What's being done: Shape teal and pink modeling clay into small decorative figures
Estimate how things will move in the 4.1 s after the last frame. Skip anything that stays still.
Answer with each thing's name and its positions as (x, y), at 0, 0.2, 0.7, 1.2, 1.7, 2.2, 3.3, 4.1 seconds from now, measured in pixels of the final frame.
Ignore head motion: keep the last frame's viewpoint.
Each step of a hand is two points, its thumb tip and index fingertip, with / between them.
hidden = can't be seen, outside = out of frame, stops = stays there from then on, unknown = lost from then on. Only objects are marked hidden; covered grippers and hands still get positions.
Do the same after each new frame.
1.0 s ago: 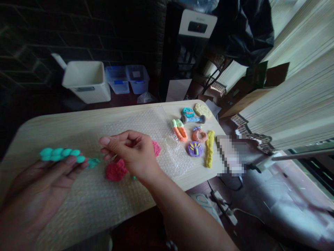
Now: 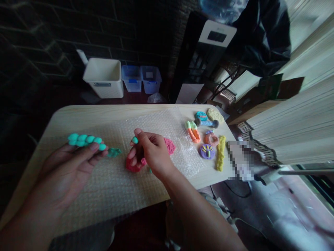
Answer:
teal beaded clay strip: (86, 141) (87, 141) (89, 141) (89, 141) (87, 141) (88, 141) (98, 145) (95, 146)
small teal clay ball: (135, 140) (134, 140) (144, 141) (131, 137) (120, 144) (122, 144) (114, 147) hidden
left hand: (103, 146)/(95, 144) (104, 146)/(94, 144) (104, 146)/(97, 143) (102, 143)/(95, 143) (99, 143)/(94, 142) (100, 145)/(95, 142) (110, 150)/(102, 140) (109, 151)/(99, 147)
right hand: (131, 127)/(132, 144) (122, 139)/(130, 138) (144, 123)/(141, 146) (126, 136)/(126, 135) (114, 149)/(122, 140) (116, 139)/(119, 147) (107, 154)/(110, 147) (111, 153)/(110, 148)

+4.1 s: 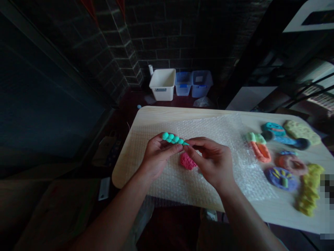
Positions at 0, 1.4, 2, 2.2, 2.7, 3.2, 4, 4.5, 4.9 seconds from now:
teal beaded clay strip: (174, 139) (174, 139) (175, 140) (175, 140) (175, 139) (176, 141) (176, 138) (175, 137) (178, 148)
left hand: (185, 146)/(175, 141) (181, 141)/(175, 139) (182, 142)/(178, 141) (182, 143)/(178, 142) (183, 143)/(177, 141) (184, 146)/(178, 139) (182, 141)/(177, 135) (180, 140)/(175, 135) (184, 151)/(178, 143)
right hand: (185, 148)/(184, 144) (181, 151)/(181, 140) (185, 151)/(181, 143) (184, 151)/(182, 144) (185, 148)/(185, 139) (186, 146)/(184, 140) (184, 149)/(182, 146) (187, 146)/(188, 139) (214, 167)/(212, 160)

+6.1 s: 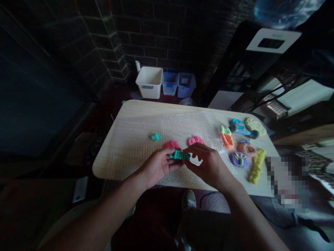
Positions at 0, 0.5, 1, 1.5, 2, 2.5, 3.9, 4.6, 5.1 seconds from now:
teal beaded clay strip: (174, 155) (175, 156) (166, 151) (169, 158) (170, 164) stops
short ridged teal clay piece: (183, 155) (182, 152) (190, 158) (175, 161) (178, 165) (187, 157) stops
left hand: (174, 150)/(178, 148) (173, 149)/(178, 148) (166, 148)/(165, 147) (172, 156)/(171, 151) (159, 141)/(163, 135) (154, 136)/(154, 132) (165, 136)/(165, 142) (161, 141)/(165, 146) (165, 142)/(164, 147)
right hand: (186, 160)/(181, 154) (188, 157)/(186, 151) (194, 161)/(192, 157) (172, 165)/(171, 159) (174, 167)/(168, 162) (180, 163)/(179, 156) (162, 143)/(164, 140) (163, 138)/(162, 139) (167, 143)/(163, 141)

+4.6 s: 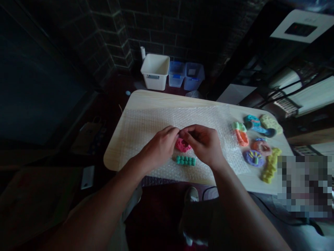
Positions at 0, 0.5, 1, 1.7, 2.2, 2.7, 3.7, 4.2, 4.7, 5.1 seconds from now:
irregular teal clay lump: (176, 134) (174, 137) (168, 132) (160, 127) (162, 127) (166, 130) hidden hidden hidden (163, 133)
tiny teal clay bit: hidden hidden hidden hidden (205, 122) (200, 124) (189, 130) (183, 124) (188, 135) (196, 129)
left hand: (176, 136)/(180, 142) (183, 137)/(180, 143) (180, 140)/(177, 149) (164, 118)/(165, 123) (164, 122)/(166, 120) (166, 132)/(169, 129) (192, 129)/(193, 134) (185, 124)/(186, 123) (190, 126)/(190, 139) (161, 121)/(161, 123)
right hand: (181, 134)/(178, 134) (184, 139)/(180, 136) (180, 144)/(178, 144) (206, 121)/(205, 124) (203, 122)/(199, 115) (203, 122)/(203, 125) (188, 134)/(184, 123) (197, 129)/(195, 118) (184, 137)/(179, 131) (206, 119)/(199, 116)

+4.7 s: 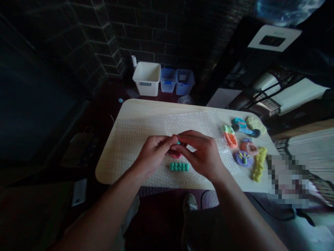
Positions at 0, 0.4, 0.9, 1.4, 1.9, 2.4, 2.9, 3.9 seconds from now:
irregular teal clay lump: hidden (155, 141) (157, 138) (164, 138) (163, 143) (155, 134) stops
tiny teal clay bit: (178, 143) (185, 137) (193, 130) (184, 134) (179, 143) (187, 137) (196, 132) (189, 133)
left hand: (178, 134)/(180, 146) (153, 129)/(153, 131) (160, 140)/(161, 138) (166, 134)/(168, 139) (173, 143)/(172, 150) (157, 133)/(158, 139) stops
right hand: (174, 145)/(169, 140) (194, 126)/(188, 123) (188, 131)/(185, 128) (181, 137)/(178, 133) (174, 144)/(171, 146) (191, 128)/(192, 130) (197, 121)/(193, 134) (183, 134)/(183, 131)

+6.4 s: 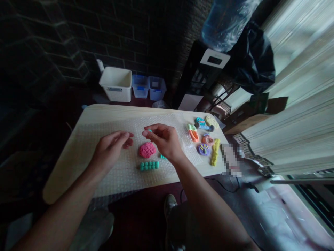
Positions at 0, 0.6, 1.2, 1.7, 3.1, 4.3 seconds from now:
irregular teal clay lump: hidden hidden (120, 139) (134, 140) (117, 143) (117, 143)
tiny teal clay bit: (150, 130) hidden hidden hidden (143, 135) hidden
left hand: (131, 134)/(134, 137) (114, 140)/(117, 138) (123, 129)/(126, 132) (138, 133)/(141, 137) (110, 129)/(113, 133) (110, 131)/(113, 136)
right hand: (142, 131)/(143, 132) (114, 150)/(112, 129) (125, 140)/(131, 136) (149, 134)/(148, 132) (133, 134)/(138, 136) (126, 139)/(133, 144)

